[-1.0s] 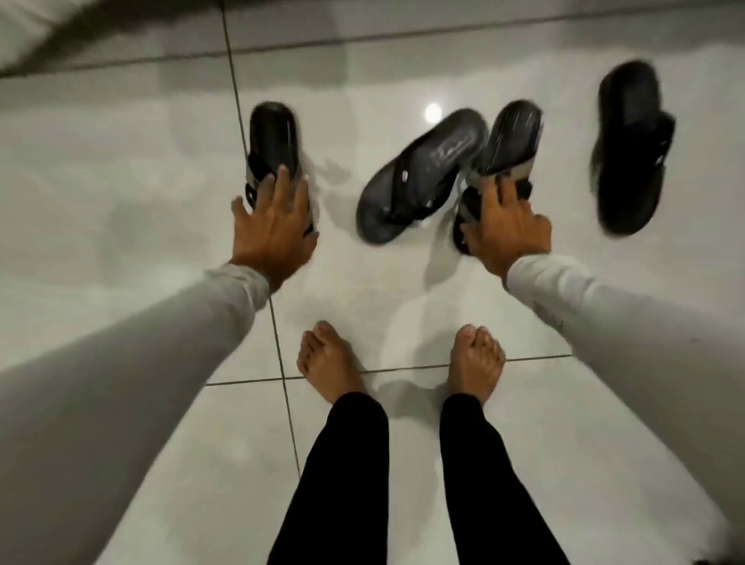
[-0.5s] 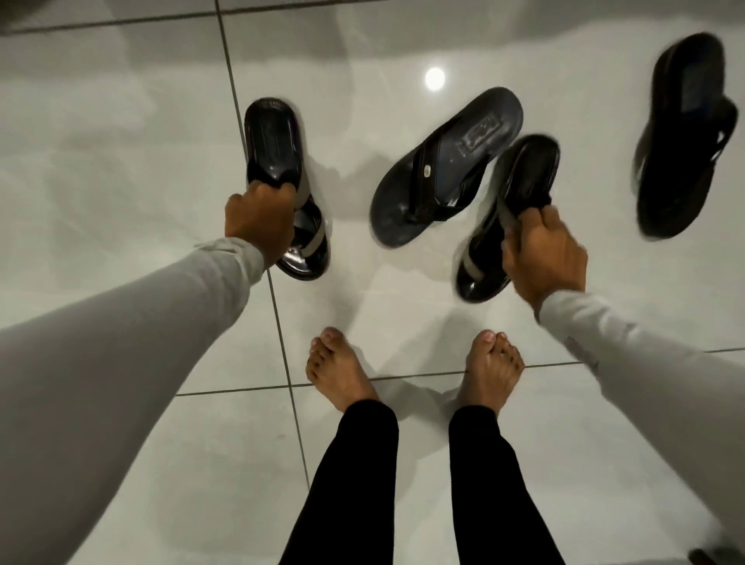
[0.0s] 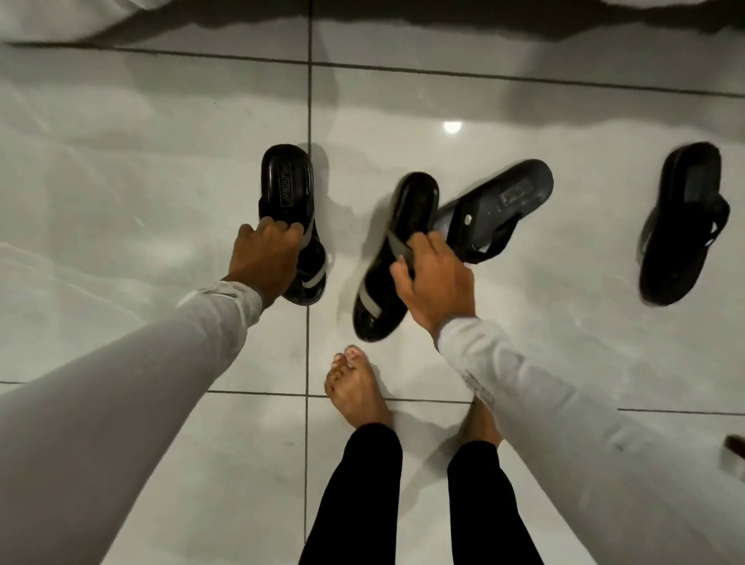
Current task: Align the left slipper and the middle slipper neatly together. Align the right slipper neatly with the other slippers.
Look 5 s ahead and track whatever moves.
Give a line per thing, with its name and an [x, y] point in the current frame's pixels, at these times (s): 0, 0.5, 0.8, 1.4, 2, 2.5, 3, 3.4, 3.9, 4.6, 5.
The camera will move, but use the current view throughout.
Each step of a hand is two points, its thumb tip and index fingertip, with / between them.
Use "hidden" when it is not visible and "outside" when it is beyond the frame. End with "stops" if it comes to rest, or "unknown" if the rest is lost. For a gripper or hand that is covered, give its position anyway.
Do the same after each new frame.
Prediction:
black sandal with grey straps: [292, 224] [293, 213] [323, 211] [330, 216] stops
black sandal with grey straps: [396, 256] [362, 212] [382, 206] stops
black flip-flop: [489, 215] [489, 215] [489, 215] [494, 217] [571, 235] [594, 253] [594, 245] [697, 214] [727, 206] [726, 219] [726, 219]
black flip-flop: [682, 222] [682, 222] [682, 222] [682, 222] [656, 233] [652, 251] [653, 247] outside outside outside outside
left hand: [284, 248]/[285, 240] [311, 225]/[309, 214] [347, 216]/[341, 204] [489, 252]/[500, 232] [595, 261]/[584, 254] [601, 290]/[613, 261] [635, 284]/[621, 241] outside/[735, 208] outside outside [602, 277]/[576, 220]
right hand: [401, 259]/[412, 252] [369, 254]/[369, 212] [404, 234]/[401, 198] [625, 296]/[632, 254] [664, 285]/[649, 253] [649, 308]/[650, 259] [650, 303]/[651, 259] outside outside outside [679, 281]/[661, 222]

